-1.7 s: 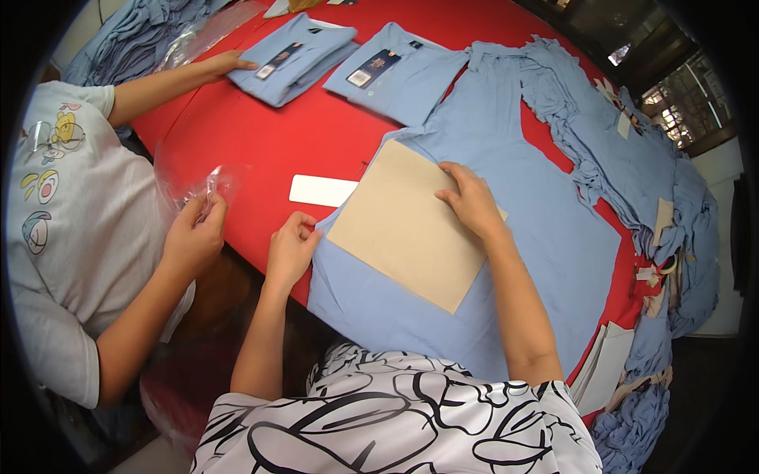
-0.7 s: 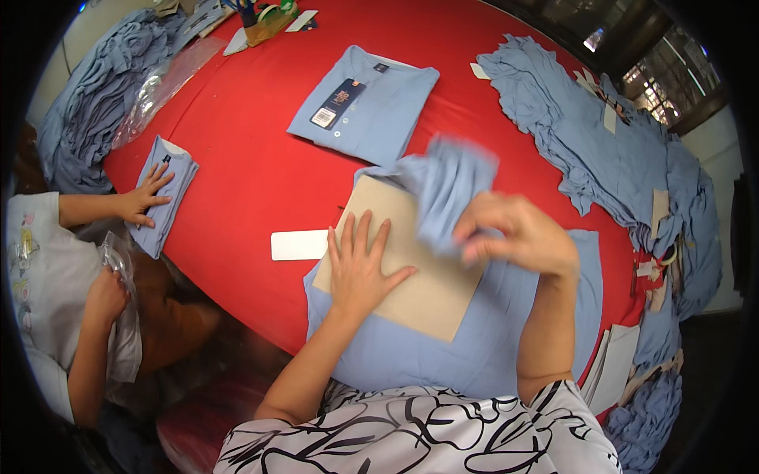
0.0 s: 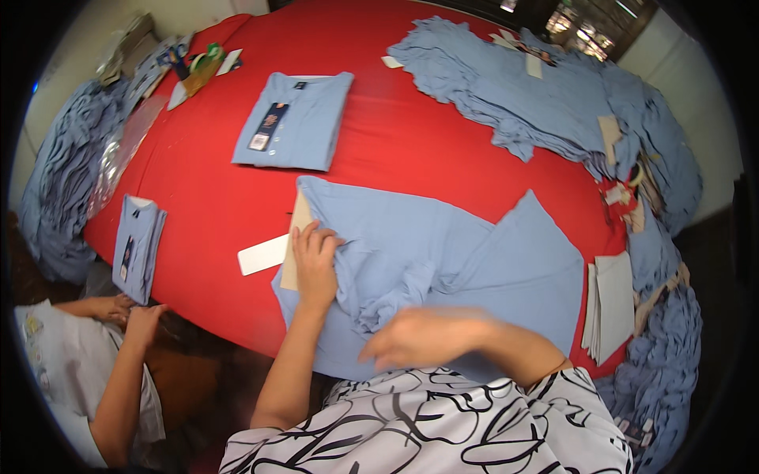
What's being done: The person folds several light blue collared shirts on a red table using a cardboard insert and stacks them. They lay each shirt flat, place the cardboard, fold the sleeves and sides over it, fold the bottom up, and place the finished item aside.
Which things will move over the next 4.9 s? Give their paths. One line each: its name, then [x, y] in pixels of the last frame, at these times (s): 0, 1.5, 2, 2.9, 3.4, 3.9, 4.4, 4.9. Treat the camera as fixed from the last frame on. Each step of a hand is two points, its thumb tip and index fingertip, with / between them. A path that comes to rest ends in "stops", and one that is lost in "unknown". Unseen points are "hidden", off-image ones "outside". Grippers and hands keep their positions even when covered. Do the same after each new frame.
light blue long-sleeved shirt: [433, 273] [445, 296] [442, 303] [440, 301] [434, 295] [431, 293] [435, 299] [436, 297]
left hand: [327, 252]/[334, 244] [330, 258]/[327, 253] [335, 273]/[333, 248] [323, 267]/[328, 253] [320, 268]/[327, 258] [316, 267]/[319, 262] [339, 269]/[331, 244] [339, 269]/[322, 246]
right hand: [396, 337]/[381, 331] [553, 279]/[563, 264] [504, 297]/[503, 277] [436, 359]/[429, 355] [392, 273]/[419, 230] [397, 366]/[394, 343] [505, 267]/[504, 248] [495, 238]/[496, 234]

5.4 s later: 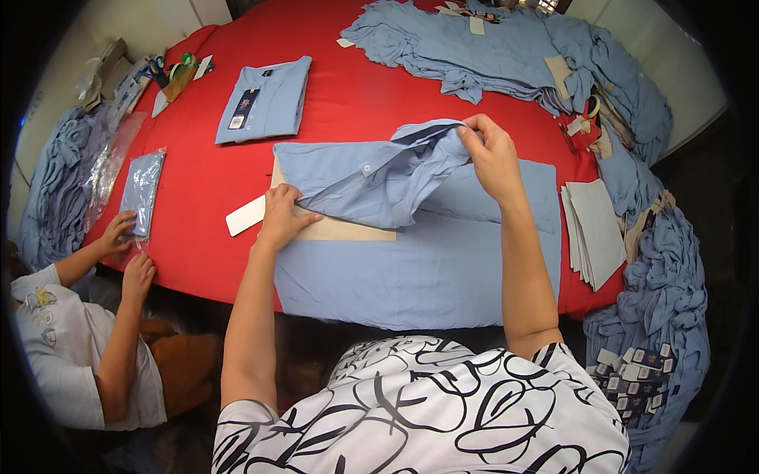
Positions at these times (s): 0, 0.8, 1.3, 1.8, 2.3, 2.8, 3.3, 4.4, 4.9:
light blue long-sleeved shirt: [415, 235] [407, 233] [411, 197] [431, 195] [420, 195] [396, 189] [402, 184] [425, 204] [389, 186]
left hand: [318, 219]/[301, 198] [304, 188]/[301, 192] [303, 205]/[295, 192] [297, 189]/[295, 180] [294, 186]/[289, 179] [314, 182]/[309, 170] [305, 180]/[305, 169] [433, 212]/[438, 183] [390, 195]/[394, 182]
right hand: [460, 131]/[459, 136] [362, 317]/[352, 313] [472, 253]/[480, 241] [560, 186]/[565, 184] [533, 199]/[548, 189] [372, 80]/[383, 78] [459, 173]/[460, 166] [551, 226]/[565, 227] [437, 204]/[444, 189]

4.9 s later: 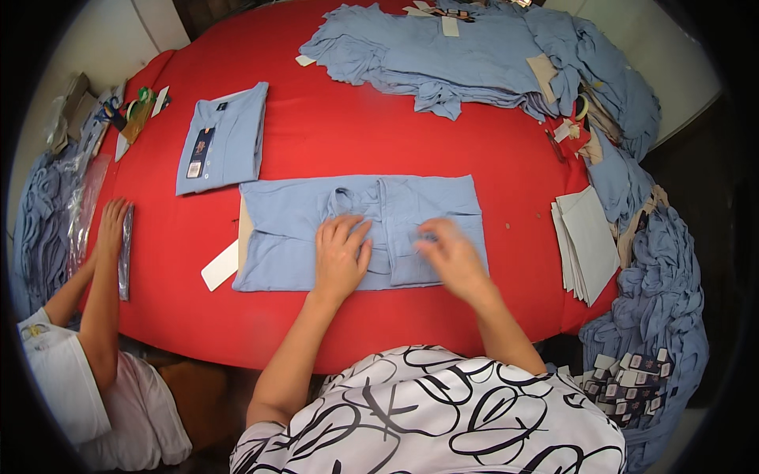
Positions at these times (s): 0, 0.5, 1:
light blue long-sleeved shirt: [362, 232] [348, 233] [288, 237]
left hand: [364, 241]/[367, 226] [447, 229]/[436, 211] [238, 229]/[227, 227]
right hand: [417, 250]/[423, 228] [450, 248]/[446, 237] [432, 253]/[422, 249]

